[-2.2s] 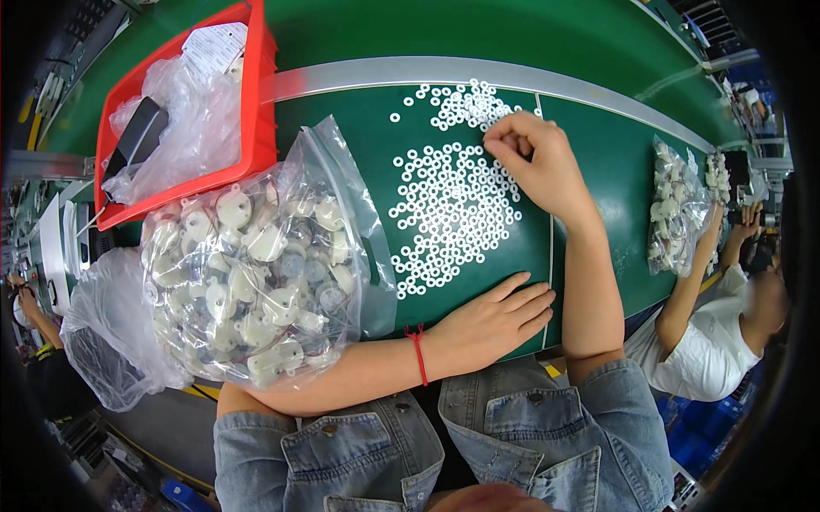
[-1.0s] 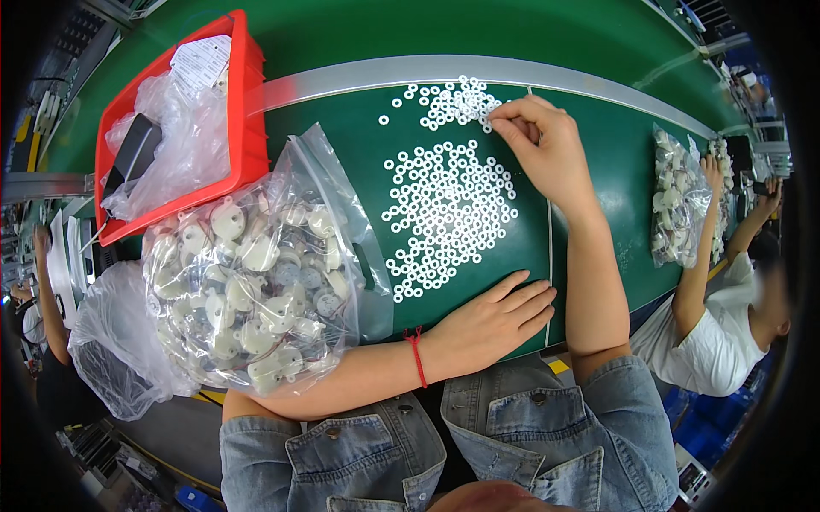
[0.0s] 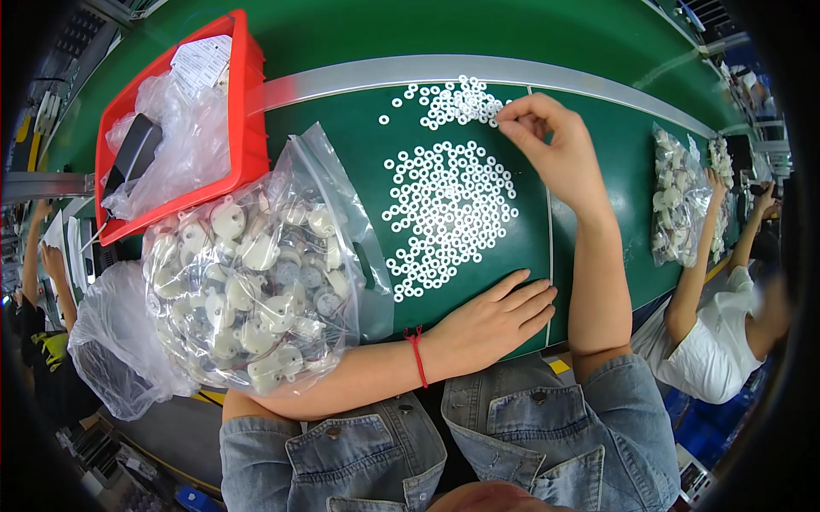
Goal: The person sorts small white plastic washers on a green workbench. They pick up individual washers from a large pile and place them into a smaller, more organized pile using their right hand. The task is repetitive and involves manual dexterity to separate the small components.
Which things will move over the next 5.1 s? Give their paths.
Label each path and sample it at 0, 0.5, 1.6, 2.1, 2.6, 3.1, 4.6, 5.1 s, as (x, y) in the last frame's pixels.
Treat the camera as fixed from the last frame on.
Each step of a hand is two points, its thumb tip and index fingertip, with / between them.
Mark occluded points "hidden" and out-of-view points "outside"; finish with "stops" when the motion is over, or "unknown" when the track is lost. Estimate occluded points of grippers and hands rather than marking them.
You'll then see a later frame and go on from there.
small white plastic washer: (495, 123) (536, 139) (536, 139) (536, 139) (536, 139) (536, 139) hidden hidden
small white plastic washer: hidden hidden hidden (520, 114) (531, 116) (514, 155) stops
right hand: (503, 129)/(502, 121) (501, 132)/(502, 127) (514, 123)/(502, 115) (535, 121)/(528, 110) (534, 125)/(532, 115) (529, 134)/(525, 127) (518, 121)/(521, 117) (518, 127)/(519, 119)

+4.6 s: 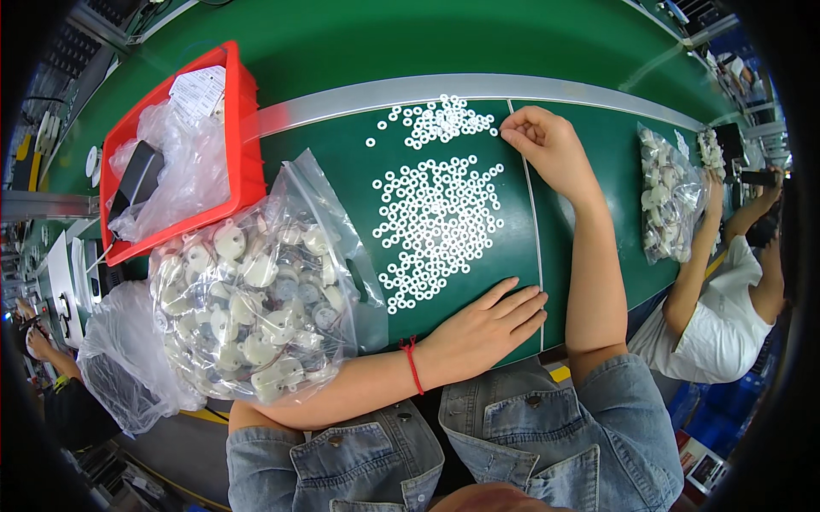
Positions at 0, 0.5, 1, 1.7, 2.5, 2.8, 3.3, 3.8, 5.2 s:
small white plastic washer: hidden (483, 135) (480, 136) (489, 156) (489, 156) (489, 156) (489, 156) (489, 156) hidden
small white plastic washer: hidden hidden hidden (502, 107) (500, 124) (491, 137) hidden hidden hidden
right hand: (503, 134)/(506, 129) (502, 140)/(504, 131) (485, 143)/(486, 136) (501, 120)/(498, 113) (510, 118)/(507, 114) (498, 138)/(497, 135) (491, 134)/(489, 123) (498, 122)/(498, 118) (492, 140)/(494, 130)

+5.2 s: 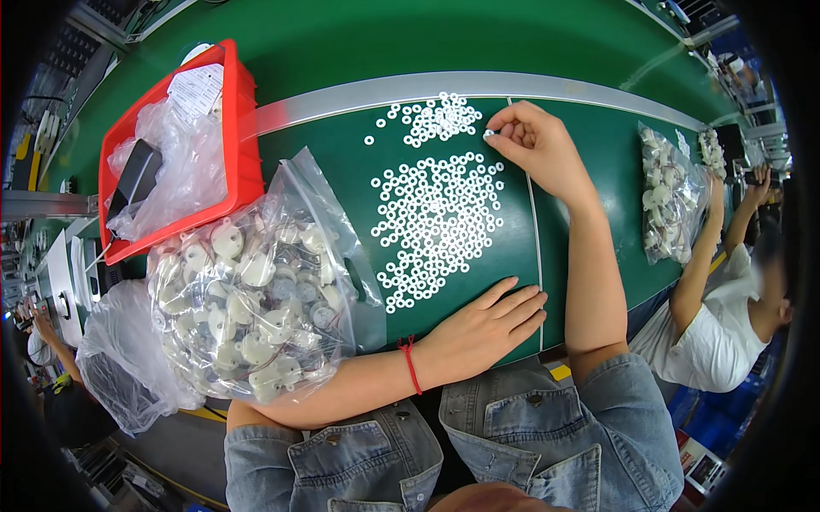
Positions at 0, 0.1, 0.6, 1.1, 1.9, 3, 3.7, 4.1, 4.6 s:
small white plastic washer: (489, 132) (496, 128) (492, 153) (493, 157) hidden hidden hidden hidden hidden
small white plastic washer: hidden hidden hidden hidden hidden hidden (471, 125) (476, 129) (468, 149)
right hand: (492, 138)/(494, 129) (497, 136)/(499, 127) (499, 149)/(498, 144) (492, 133)/(495, 128) (471, 136)/(475, 128) (476, 146)/(470, 139) (476, 130)/(476, 122) (479, 130)/(482, 127) (482, 120)/(483, 111)

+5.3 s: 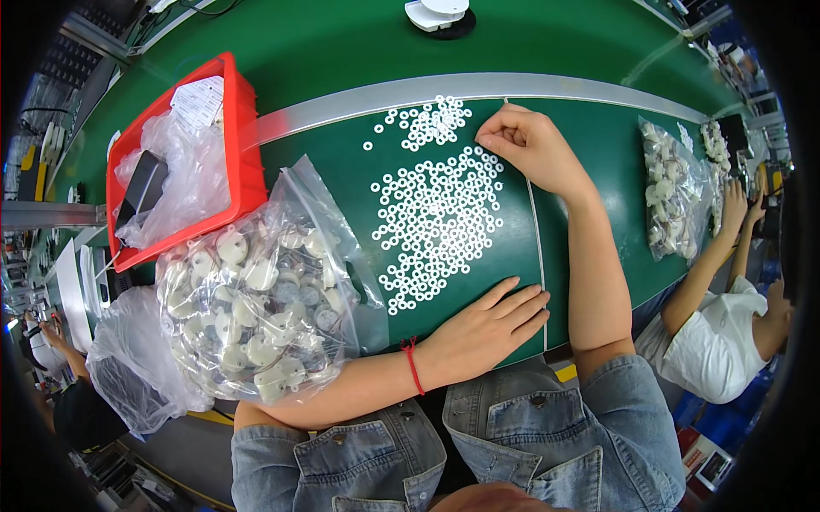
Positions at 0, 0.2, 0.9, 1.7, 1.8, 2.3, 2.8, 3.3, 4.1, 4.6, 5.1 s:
left hand: (517, 336)/(543, 310) (517, 336)/(543, 310) (516, 335)/(544, 309) (511, 336)/(539, 309) (512, 336)/(539, 309) (507, 339)/(536, 311) (509, 338)/(537, 310) (509, 340)/(535, 312) (490, 332)/(521, 309) (499, 334)/(529, 307) (511, 335)/(539, 310)
right hand: (483, 134)/(483, 129) (480, 120)/(478, 110) (482, 114)/(482, 110) (466, 116)/(458, 103) (466, 116)/(454, 105) (455, 124)/(453, 114) (470, 119)/(463, 111) (469, 111)/(464, 108) (447, 109)/(442, 107) (455, 107)/(450, 101) (471, 117)/(466, 111)

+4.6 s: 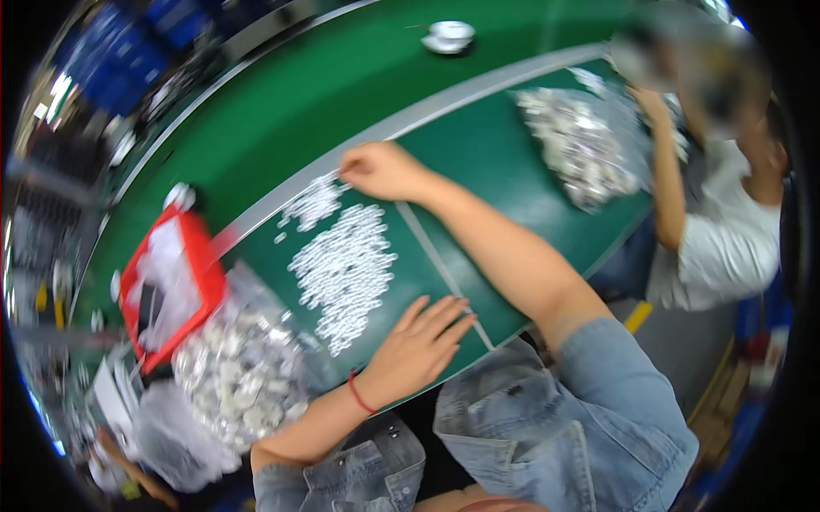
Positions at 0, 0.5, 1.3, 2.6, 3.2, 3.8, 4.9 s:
small white plastic washer: (346, 187) (346, 187) (346, 206) hidden hidden hidden hidden
small white plastic washer: hidden hidden hidden (342, 205) (351, 197) (358, 215) hidden
right hand: (344, 178)/(341, 174) (359, 180)/(355, 177) (360, 201)/(359, 201) (355, 208)/(346, 205) (355, 192)/(349, 189) (360, 212)/(359, 209) (341, 212)/(340, 207)

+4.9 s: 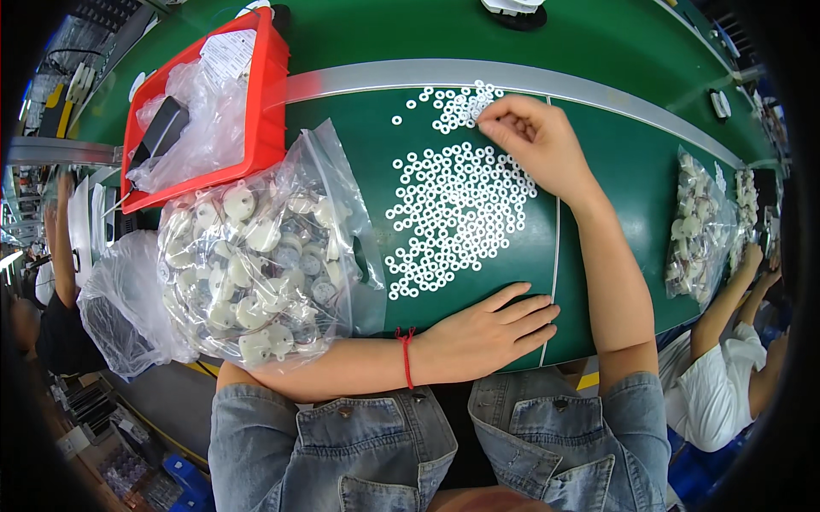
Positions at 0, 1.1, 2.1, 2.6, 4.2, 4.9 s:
right hand: (481, 133)/(481, 126) (497, 140)/(494, 134) (494, 135)/(496, 130) (499, 127)/(500, 119) (509, 107)/(509, 101) (515, 107)/(512, 103)

